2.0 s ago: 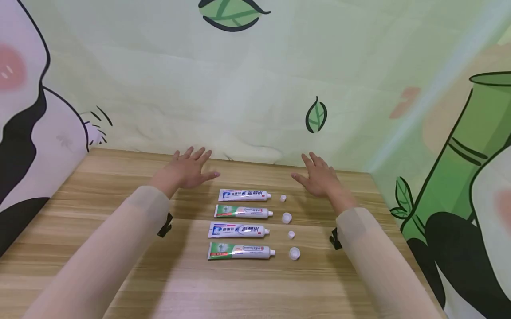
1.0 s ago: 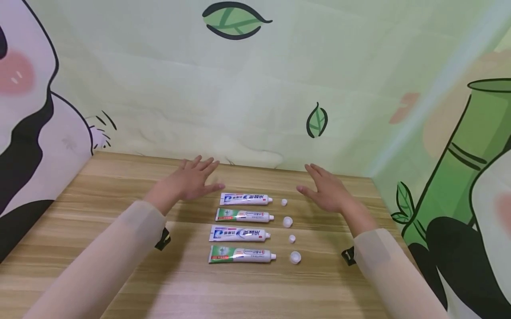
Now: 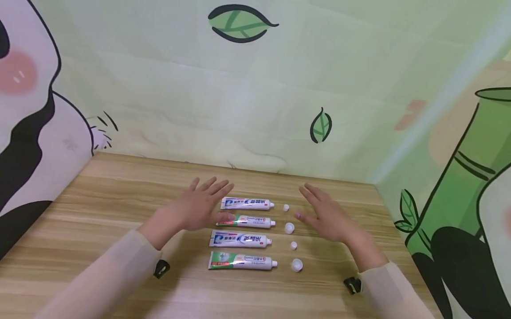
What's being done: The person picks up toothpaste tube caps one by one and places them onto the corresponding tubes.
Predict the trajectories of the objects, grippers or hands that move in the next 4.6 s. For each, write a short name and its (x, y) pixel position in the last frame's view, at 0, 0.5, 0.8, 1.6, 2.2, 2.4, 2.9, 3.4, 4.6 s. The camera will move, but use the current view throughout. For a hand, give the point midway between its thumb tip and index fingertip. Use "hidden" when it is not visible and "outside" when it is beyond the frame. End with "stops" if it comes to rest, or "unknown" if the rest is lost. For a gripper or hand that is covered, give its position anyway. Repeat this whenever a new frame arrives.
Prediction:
green and white toothpaste tube: (241, 261) (241, 261) (241, 261) (241, 261) (241, 261) (241, 261) (243, 261) (244, 260) (245, 224)
large white cap: (297, 265) (297, 265) (297, 265) (297, 265) (297, 265) (296, 265) (296, 267) (296, 264) (291, 227)
left hand: (234, 197) (239, 212) (242, 222) (244, 248) (240, 255) (239, 255) (238, 255) (239, 254) (244, 219)
right hand: (292, 197) (288, 209) (287, 217) (287, 246) (287, 258) (287, 260) (286, 259) (287, 258) (282, 222)

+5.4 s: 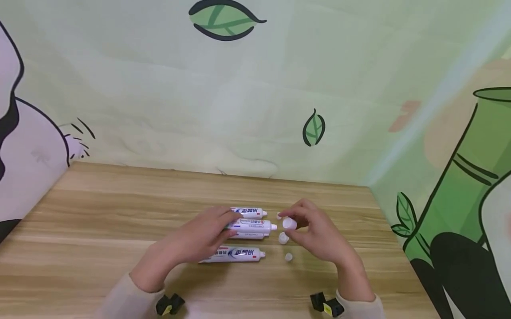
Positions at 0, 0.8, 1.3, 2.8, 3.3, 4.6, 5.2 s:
large white cap: (289, 224) (287, 218) (284, 224) (279, 224) (279, 225) (278, 222) (276, 221)

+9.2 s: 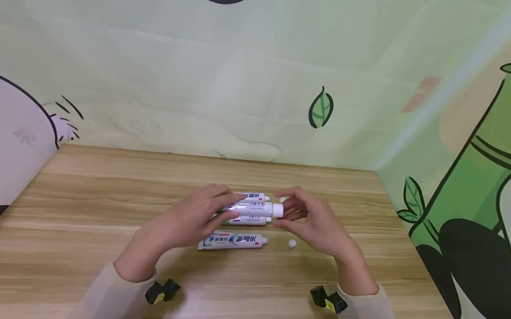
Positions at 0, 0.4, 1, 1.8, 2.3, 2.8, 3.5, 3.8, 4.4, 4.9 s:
right hand: (271, 208) (273, 212) (272, 212) (272, 205) (270, 207) (270, 210) (270, 211) (269, 198) (268, 191) (269, 190)

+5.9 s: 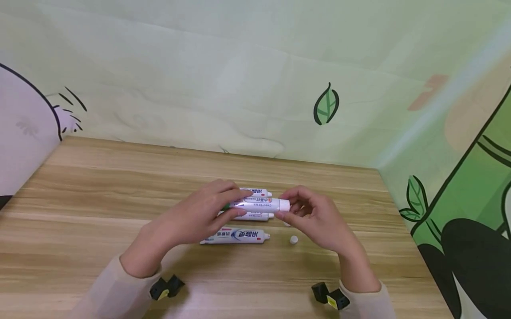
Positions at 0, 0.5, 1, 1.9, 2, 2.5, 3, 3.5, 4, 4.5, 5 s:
green and white toothpaste tube: (246, 204) (246, 212) (244, 220) (246, 234) (246, 235) (245, 245) (243, 252) (241, 259) (239, 263) stops
large white cap: (284, 206) (284, 214) (282, 223) (283, 235) (283, 237) (281, 247) (278, 253) (274, 259) (271, 264) stops
left hand: (247, 200) (247, 208) (245, 216) (245, 230) (246, 232) (244, 240) (242, 246) (239, 253) (235, 258) stops
right hand: (274, 205) (275, 214) (273, 224) (275, 234) (276, 235) (276, 242) (273, 248) (270, 255) (268, 259) stops

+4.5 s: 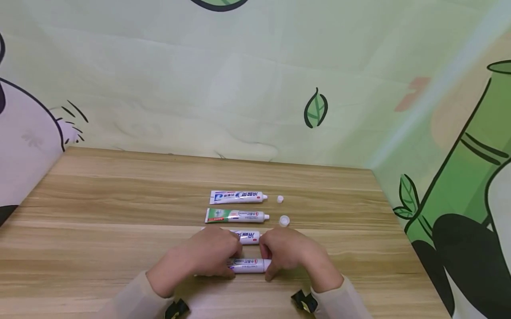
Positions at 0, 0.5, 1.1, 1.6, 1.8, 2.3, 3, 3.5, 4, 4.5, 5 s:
white and blue toothpaste tube: (244, 237) (244, 237) (244, 237) (244, 237) (244, 237) (235, 232) (232, 229) (233, 209) (234, 191) (235, 184) (234, 181)
small white cap: (289, 240) (289, 240) (289, 240) (289, 240) (289, 240) (289, 240) (288, 240) (283, 214) (284, 204) (285, 195) (283, 195)
left hand: (231, 260) (231, 261) (235, 253) (232, 231) (232, 230) (227, 234) (228, 234) (232, 217) (233, 200) (235, 193) (236, 191)
right hand: (264, 261) (264, 262) (266, 253) (291, 234) (289, 235) (283, 236) (284, 233) (274, 212) (276, 202) (277, 194) (277, 193)

